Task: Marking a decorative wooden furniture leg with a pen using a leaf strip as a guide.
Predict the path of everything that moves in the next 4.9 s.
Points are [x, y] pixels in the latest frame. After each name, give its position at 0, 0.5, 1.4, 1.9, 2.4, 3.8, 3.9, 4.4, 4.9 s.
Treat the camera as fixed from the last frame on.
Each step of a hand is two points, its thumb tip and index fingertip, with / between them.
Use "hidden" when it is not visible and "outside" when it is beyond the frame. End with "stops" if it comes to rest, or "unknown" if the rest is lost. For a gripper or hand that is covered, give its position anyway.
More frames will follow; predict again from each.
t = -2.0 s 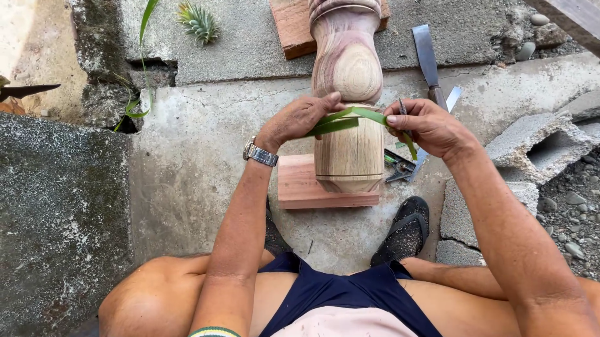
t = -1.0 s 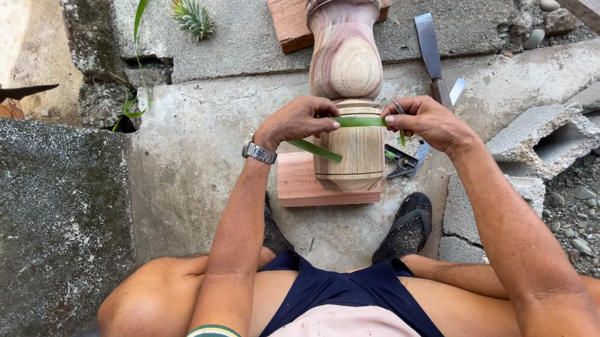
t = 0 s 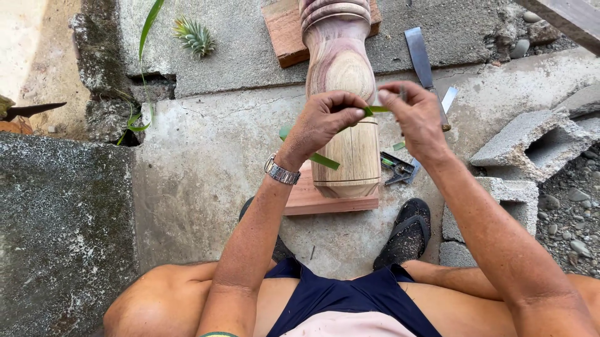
green leaf strip: [367, 111] [349, 118] [287, 138] [281, 106] hidden [340, 124] [342, 127] [338, 126] [335, 136]
ballpoint pen with black end: [403, 95] [395, 88] [371, 108] [341, 117] [365, 110] [429, 81] [437, 100] [420, 70] hidden
machete with wooden handle: [424, 75] [424, 75] [424, 75] [424, 75] [424, 75] [422, 58] [419, 60] [423, 39] [416, 103]
left hand: [364, 118]/[369, 113] [360, 97]/[363, 97] [278, 141]/[270, 142] [282, 113]/[276, 89] [330, 110]/[328, 82] [327, 127]/[323, 139] [329, 130]/[326, 142] [328, 131]/[324, 143] [330, 135]/[326, 148]
right hand: [375, 104]/[373, 99] [369, 84]/[371, 84] [349, 113]/[354, 113] [323, 117]/[324, 104] [338, 107]/[339, 92] [411, 82]/[425, 82] [411, 92]/[429, 85] [398, 63]/[410, 52] [355, 124]/[368, 106]

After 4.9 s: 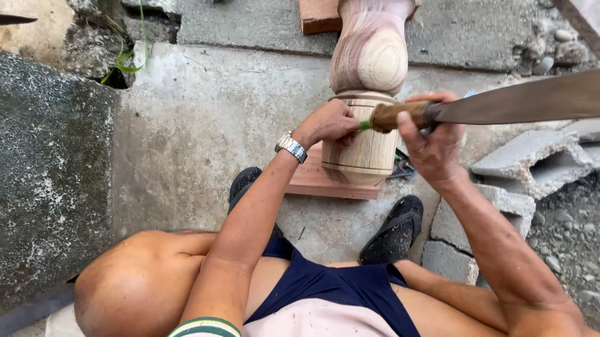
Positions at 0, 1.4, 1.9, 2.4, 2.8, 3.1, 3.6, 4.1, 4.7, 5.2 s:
green leaf strip: [364, 124] [347, 109] [341, 103] [379, 105] [359, 126] [362, 120] [359, 123] [354, 121] [382, 113] [382, 114]
ballpoint pen with black end: hidden hidden hidden [426, 88] [398, 107] [400, 104] [395, 117] [396, 107] [441, 114] [437, 115]
machete with wooden handle: [487, 108] [499, 91] [467, 114] stops
left hand: [358, 123]/[350, 136] [356, 102]/[356, 112] [357, 77]/[366, 70] [366, 107]/[376, 89] [371, 76]/[383, 70] [376, 78]/[384, 71] [370, 78]/[376, 68] [363, 76]/[371, 69] [358, 106]/[355, 102] [363, 110]/[349, 109]
right hand: [398, 116]/[419, 101] [467, 111]/[483, 110] [448, 123]/[464, 126] [406, 85]/[399, 98] [370, 116]/[370, 101] [369, 108]/[372, 104] [364, 116]/[366, 112] [374, 109]/[374, 111] [425, 123]/[424, 123] [413, 126]/[411, 124]

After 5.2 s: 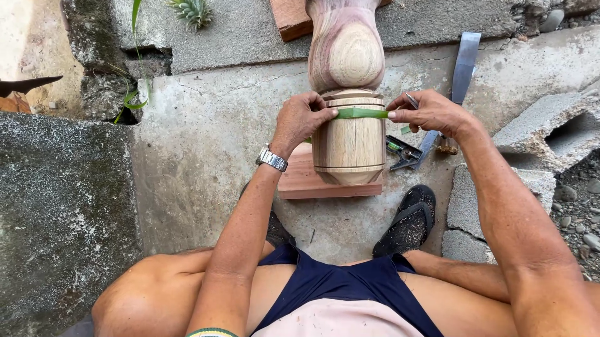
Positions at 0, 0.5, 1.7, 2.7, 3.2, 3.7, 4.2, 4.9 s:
green leaf strip: [356, 112] [351, 114] [354, 113] [351, 117] [356, 115] [354, 114] [353, 114] [337, 119]
ballpoint pen with black end: [412, 101] [399, 99] [392, 106] [399, 113] [399, 121] [396, 124] [394, 123] [389, 124]
left hand: [336, 113]/[323, 113] [335, 113]/[327, 110] [339, 114]/[323, 120] [323, 118]/[313, 124] [332, 117]/[317, 125] [329, 115]/[315, 123] [327, 116]/[313, 123] [302, 119]/[299, 121]
right hand: [390, 117]/[389, 115] [377, 115]/[380, 114] [373, 111]/[377, 118] [381, 114]/[383, 120] [385, 110]/[385, 116] [384, 110]/[385, 114] [383, 111]/[384, 116] [373, 114]/[379, 117]

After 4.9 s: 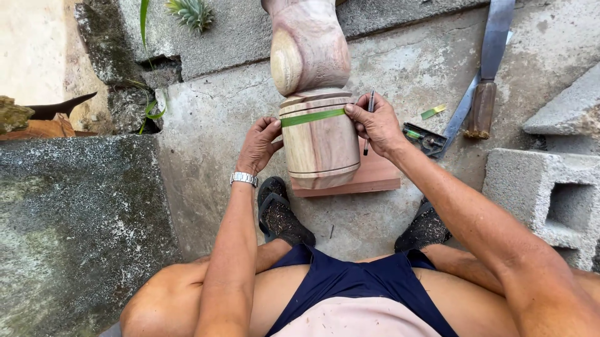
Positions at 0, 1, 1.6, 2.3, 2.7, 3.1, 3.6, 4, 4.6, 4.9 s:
green leaf strip: [312, 117] [307, 120] [298, 120] [305, 119] [311, 118] [308, 118] [304, 120] [303, 120] [279, 121] [275, 118]
ballpoint pen with black end: [369, 114] [364, 113] [351, 113] [346, 115] [346, 113] [344, 114] [341, 115] [340, 113] [333, 111] [340, 111]
left hand: [277, 122]/[277, 123] [274, 123]/[276, 127] [314, 117]/[261, 100] [312, 120]/[256, 103] [307, 119]/[257, 102] [301, 118]/[259, 101] [300, 120]/[258, 105] [302, 121]/[241, 104] [302, 119]/[240, 100] [301, 117]/[239, 99]
right hand: [349, 106]/[358, 108] [339, 110]/[349, 109] [324, 111]/[335, 111] [322, 113]/[331, 114] [321, 114]/[330, 116] [319, 114]/[328, 114] [318, 116]/[327, 116] [318, 116]/[328, 114] [308, 114]/[320, 112] [325, 98]/[325, 95]

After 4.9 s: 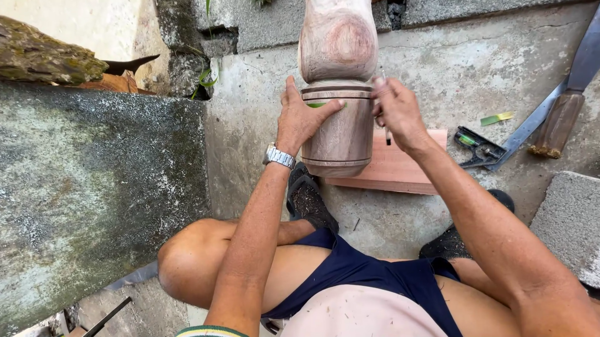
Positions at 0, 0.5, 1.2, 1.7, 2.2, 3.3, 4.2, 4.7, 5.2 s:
green leaf strip: [317, 104] [320, 105] [321, 106] [322, 107] [323, 107] [331, 109] [358, 102] [367, 105] [365, 109]
ballpoint pen with black end: [385, 108] [400, 98] [391, 108] [391, 109] [393, 108] [416, 77] [432, 70] [439, 71] [420, 75]
left hand: [343, 107]/[284, 78] [345, 108]/[290, 78] [346, 108]/[292, 78] [347, 108]/[294, 78] [348, 109]/[295, 79] [358, 111]/[303, 83] [325, 113]/[320, 95] [332, 117]/[328, 105] [338, 117]/[336, 101]
right hand: [372, 91]/[373, 89] [377, 98]/[370, 87] [359, 111]/[363, 103] [361, 111]/[363, 103] [361, 111]/[363, 104] [393, 91]/[387, 86] [407, 98]/[412, 87] [414, 96]/[417, 91] [403, 97]/[405, 89]

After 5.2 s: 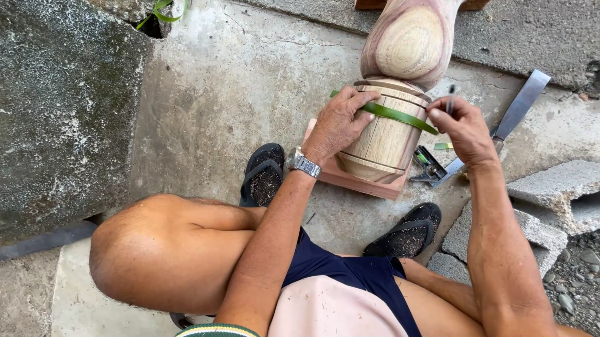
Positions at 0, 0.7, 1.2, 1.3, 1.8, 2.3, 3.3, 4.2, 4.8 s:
green leaf strip: [394, 115] [392, 122] [384, 135] [386, 137] [387, 140] [386, 141] [389, 144] stops
ballpoint pen with black end: [450, 103] [428, 112] [420, 125] [423, 127] [425, 130] [428, 130] [429, 136] [439, 143] [437, 143]
left hand: [371, 114]/[374, 98] [373, 124]/[372, 115] [368, 135]/[369, 126] [367, 134]/[368, 129] [366, 136]/[364, 130] [366, 137]/[363, 130] [366, 140]/[361, 134] stops
right hand: [428, 116]/[429, 110] [408, 133]/[419, 123] [408, 142]/[410, 139] [408, 144]/[409, 140] [409, 149]/[412, 144] [409, 150]/[413, 144] [414, 154]/[417, 152] [423, 159]/[423, 159] [419, 157]/[419, 159]

